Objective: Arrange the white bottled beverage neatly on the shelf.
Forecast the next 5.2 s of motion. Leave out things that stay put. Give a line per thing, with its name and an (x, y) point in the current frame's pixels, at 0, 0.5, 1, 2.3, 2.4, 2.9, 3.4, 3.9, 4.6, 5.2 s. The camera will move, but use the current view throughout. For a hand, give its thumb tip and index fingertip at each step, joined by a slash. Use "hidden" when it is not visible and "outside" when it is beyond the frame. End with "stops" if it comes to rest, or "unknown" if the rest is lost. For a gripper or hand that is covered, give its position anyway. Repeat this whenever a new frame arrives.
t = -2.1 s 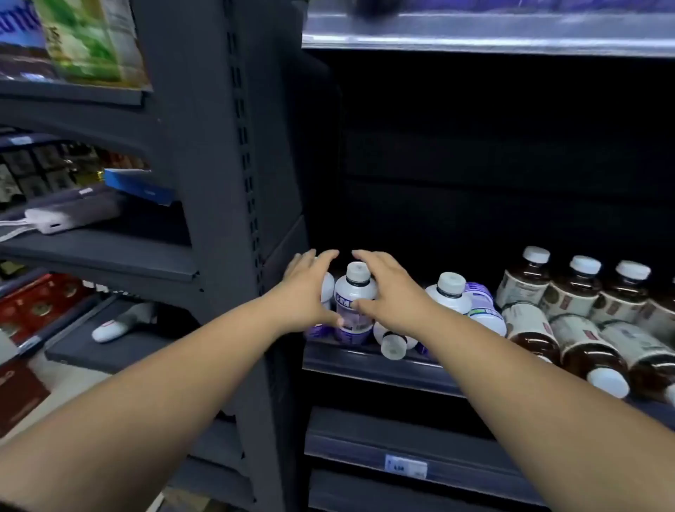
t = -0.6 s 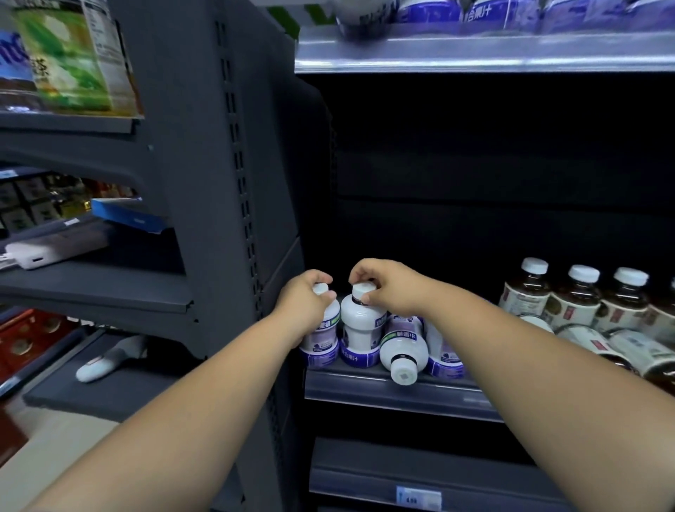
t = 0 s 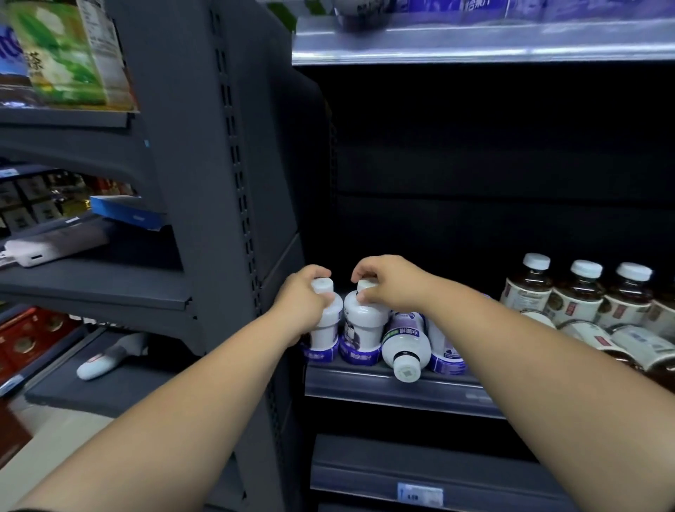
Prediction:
white bottle with purple label: (323, 329) (325, 330) (324, 329) (312, 307) stops
white bottle with purple label: (363, 325) (366, 322) (366, 326) (366, 326) (366, 326) (369, 332) (368, 330) (364, 327) (373, 316) (373, 316)
white bottle with purple label: (406, 343) (406, 343) (406, 343) (406, 343) (406, 343) (406, 343) (411, 330) stops
white bottle with purple label: (447, 346) (447, 346) (447, 346) (447, 346) (447, 346) (447, 346) (447, 346) (447, 346) (485, 335) (490, 336)
left hand: (330, 290)/(330, 272) (331, 292)/(327, 272) (328, 290)/(323, 274) (341, 287)/(337, 260) (359, 280)/(358, 258) (388, 293)/(389, 281) (380, 294)/(379, 278) (369, 286)/(372, 272) (397, 287)/(395, 266) (425, 305)/(424, 284)
right hand: (356, 298)/(351, 280) (364, 289)/(360, 279) (356, 300)/(358, 282) (362, 304)/(361, 264) (371, 311)/(371, 265) (409, 398)/(410, 360) (409, 351)/(412, 326) (402, 297)/(396, 282) (445, 299)/(440, 274) (460, 307)/(440, 286)

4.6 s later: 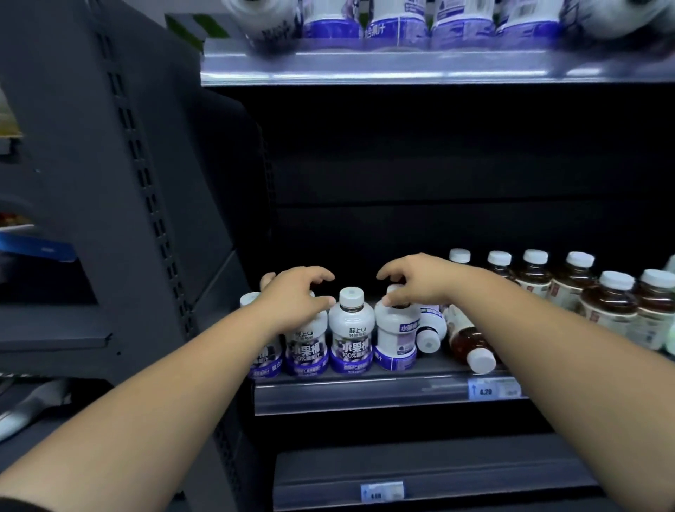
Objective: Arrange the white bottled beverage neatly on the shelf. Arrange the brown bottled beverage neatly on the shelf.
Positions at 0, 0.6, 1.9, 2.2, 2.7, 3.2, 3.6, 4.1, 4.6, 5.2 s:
white bottle with purple label: (397, 330) (406, 330) (411, 329) (408, 329) (409, 334) (410, 332) (401, 333) (409, 344) stops
white bottle with purple label: (430, 325) (430, 325) (429, 313) (427, 314) (452, 322) (440, 320) (443, 330) stops
brown bottle with white cap: (458, 264) (458, 264) (458, 264) (458, 264) (458, 264) (458, 264) (458, 264) (458, 264) (458, 264) (464, 280)
brown bottle with white cap: (499, 268) (499, 268) (499, 268) (499, 268) (499, 268) (499, 268) (499, 268) (499, 268) (499, 268) (501, 282)
left hand: (335, 294)/(332, 273) (363, 308)/(361, 287) (405, 306)/(413, 290) (401, 308)/(410, 288) (405, 307)/(409, 285) (406, 305)/(410, 284) (405, 304)/(408, 283) (435, 314)/(430, 277) (532, 389)/(517, 346) (499, 281)/(496, 255)
right hand: (380, 299)/(376, 276) (394, 305)/(376, 287) (449, 328)/(415, 331) (447, 337)/(411, 339) (426, 291)/(429, 306) (433, 302)/(420, 283) (430, 309)/(431, 292) (460, 313)/(453, 280) (553, 370)/(512, 323) (530, 286)/(515, 255)

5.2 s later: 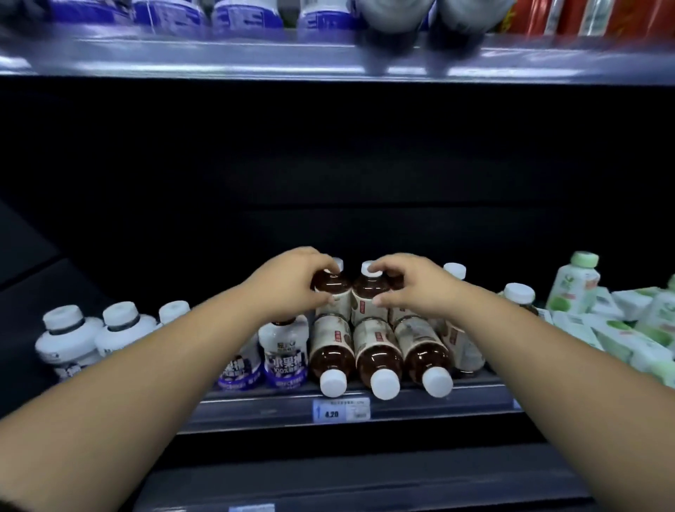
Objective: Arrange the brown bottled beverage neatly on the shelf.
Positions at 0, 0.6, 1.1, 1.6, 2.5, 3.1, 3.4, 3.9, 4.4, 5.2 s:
brown bottle with white cap: (331, 291) (333, 294) (330, 293) (333, 292) (337, 290) (340, 287) (347, 288) stops
brown bottle with white cap: (399, 296) (399, 296) (399, 296) (399, 296) (399, 296) (399, 296) (412, 291) (415, 288) (423, 288) (423, 288)
left hand: (333, 297)/(339, 267) (345, 267)/(335, 253) (336, 274)/(338, 257) (338, 269)/(343, 261) (341, 270)/(348, 264) (344, 275)/(350, 266) (371, 274)/(370, 256) (376, 276)/(377, 265) stops
right hand: (370, 302)/(365, 267) (360, 273)/(373, 265) (364, 274)/(358, 260) (366, 273)/(360, 257) (366, 274)/(359, 258) (369, 277)/(358, 259) (406, 281)/(392, 254) (406, 278)/(397, 259) (431, 272)/(439, 260) (445, 279)/(439, 268)

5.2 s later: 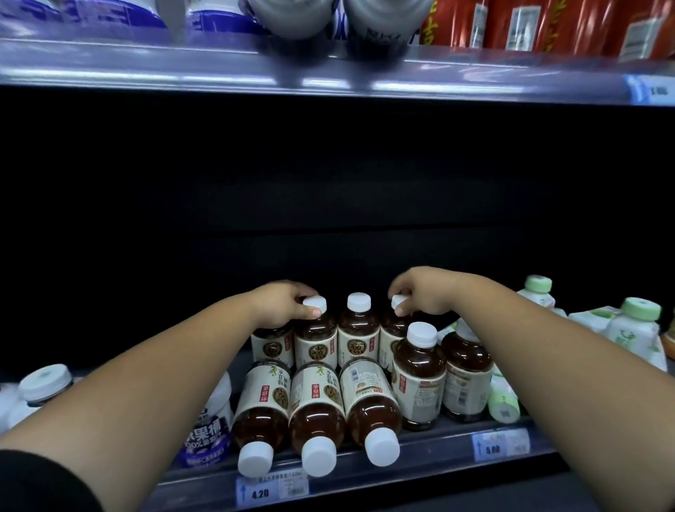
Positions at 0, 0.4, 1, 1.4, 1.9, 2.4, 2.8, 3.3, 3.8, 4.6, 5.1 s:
brown bottle with white cap: (315, 336) (316, 321) stops
brown bottle with white cap: (397, 331) (401, 316) stops
brown bottle with white cap: (262, 414) (262, 414) (262, 415) (263, 413) (256, 409) (255, 412) (286, 384) stops
brown bottle with white cap: (317, 415) (317, 415) (314, 419) (313, 416) (316, 403) (316, 400) (314, 404) (322, 411) (321, 415) (327, 415) (441, 425)
brown bottle with white cap: (371, 408) (371, 408) (371, 408) (371, 408) (371, 408) (371, 408) (371, 408) (374, 413) (376, 397) (373, 390) (425, 379)
brown bottle with white cap: (465, 372) (465, 372) (465, 372) (465, 372) (465, 372) (465, 372) (465, 372) (465, 372) (465, 372) (465, 372) (495, 378)
left hand: (318, 312)/(319, 296) (315, 323)/(314, 296) outside/(269, 446) (246, 484)/(265, 447) (266, 359)/(259, 343) (273, 349)/(260, 338) (310, 378)/(308, 319) (325, 411)/(336, 350) (320, 408)/(336, 352) (326, 351)/(332, 330) (430, 342)/(434, 315)
right hand: (395, 313)/(389, 300) (354, 312)/(343, 279) (313, 484)/(295, 419) (316, 489)/(303, 445) (306, 376)/(306, 360) (308, 356)/(293, 337) (327, 406)/(316, 334) (380, 486)/(369, 421) (382, 397)/(367, 361) (368, 362)/(351, 334) (466, 348)/(444, 314)

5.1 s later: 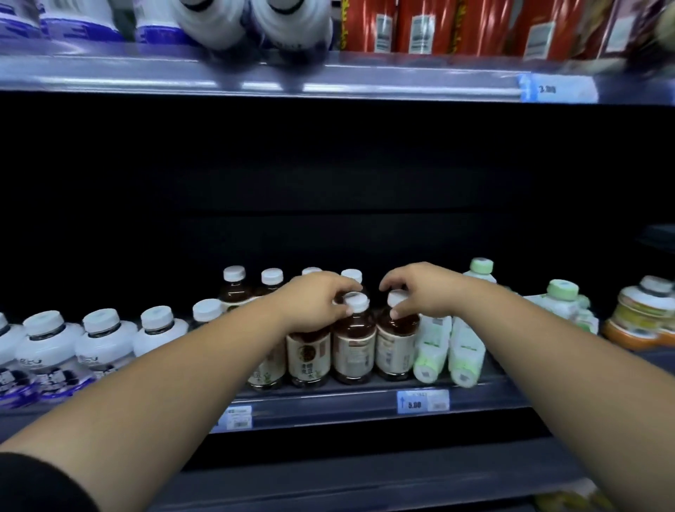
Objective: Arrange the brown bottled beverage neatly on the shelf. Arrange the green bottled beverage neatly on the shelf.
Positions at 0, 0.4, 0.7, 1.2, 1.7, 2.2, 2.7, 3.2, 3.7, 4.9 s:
brown bottle with white cap: (311, 273) (311, 273) (311, 273) (311, 273) (311, 273) (313, 290) (314, 294) stops
brown bottle with white cap: (351, 281) (351, 281) (351, 281) (351, 281) (351, 281) (348, 292) stops
brown bottle with white cap: (354, 340) (310, 339) stops
brown bottle with white cap: (397, 337) (416, 340) (416, 339) (407, 337) (402, 338) (398, 342) stops
left hand: (353, 307)/(364, 286) (369, 311)/(361, 296) (365, 315)/(363, 293) (357, 315)/(366, 295) (357, 315)/(366, 289) (309, 281)/(317, 259) (318, 287)/(328, 276) (280, 279)/(291, 253) (238, 285)/(249, 266) (326, 294)/(343, 266)
right hand: (389, 315)/(378, 286) (403, 315)/(384, 302) (407, 321)/(385, 305) (395, 315)/(382, 296) (391, 313)/(380, 298) (340, 282)/(332, 260) (344, 288)/(334, 279) (308, 278)/(301, 257) (264, 288)/(257, 273) (335, 282)/(331, 263)

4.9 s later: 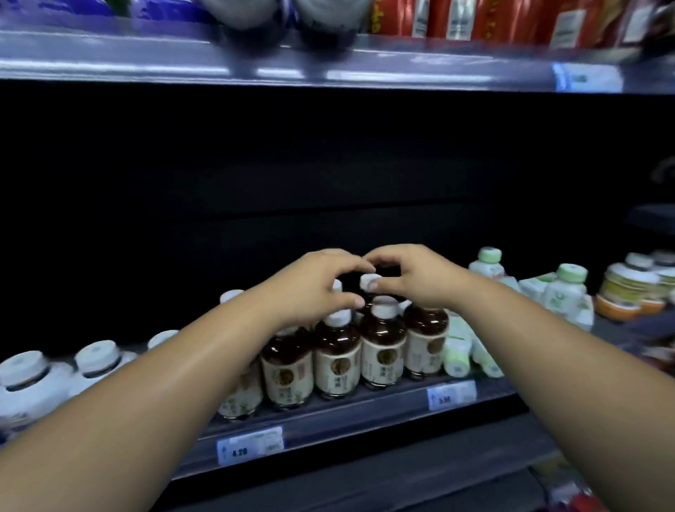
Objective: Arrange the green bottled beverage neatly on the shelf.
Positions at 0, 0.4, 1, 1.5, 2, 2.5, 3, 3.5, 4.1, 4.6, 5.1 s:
pale bottle with green cap: (457, 346) (457, 346) (457, 346) (457, 346) (485, 331) (486, 320) (478, 328) stops
pale bottle with green cap: (487, 357) (487, 357) (487, 357) (487, 357) (487, 357) (498, 335) (506, 321) (508, 322) stops
left hand: (364, 302)/(376, 270) (496, 322)/(501, 290) (529, 366)/(512, 322) (508, 388)/(498, 319) (514, 365)/(518, 324) (493, 316)/(502, 303) (500, 300)/(500, 281) (511, 301)/(504, 282) (454, 277)/(453, 252) (434, 290)/(438, 266) (430, 313)/(424, 282)
right hand: (365, 286)/(357, 266) (516, 303)/(505, 280) (561, 330)/(551, 307) (533, 363)/(516, 323) (566, 367)/(533, 325) (558, 367)/(524, 353) (525, 291)/(523, 282) (524, 286)/(510, 279) (508, 265)/(498, 242) (482, 276)/(465, 250) (478, 278)/(462, 254)

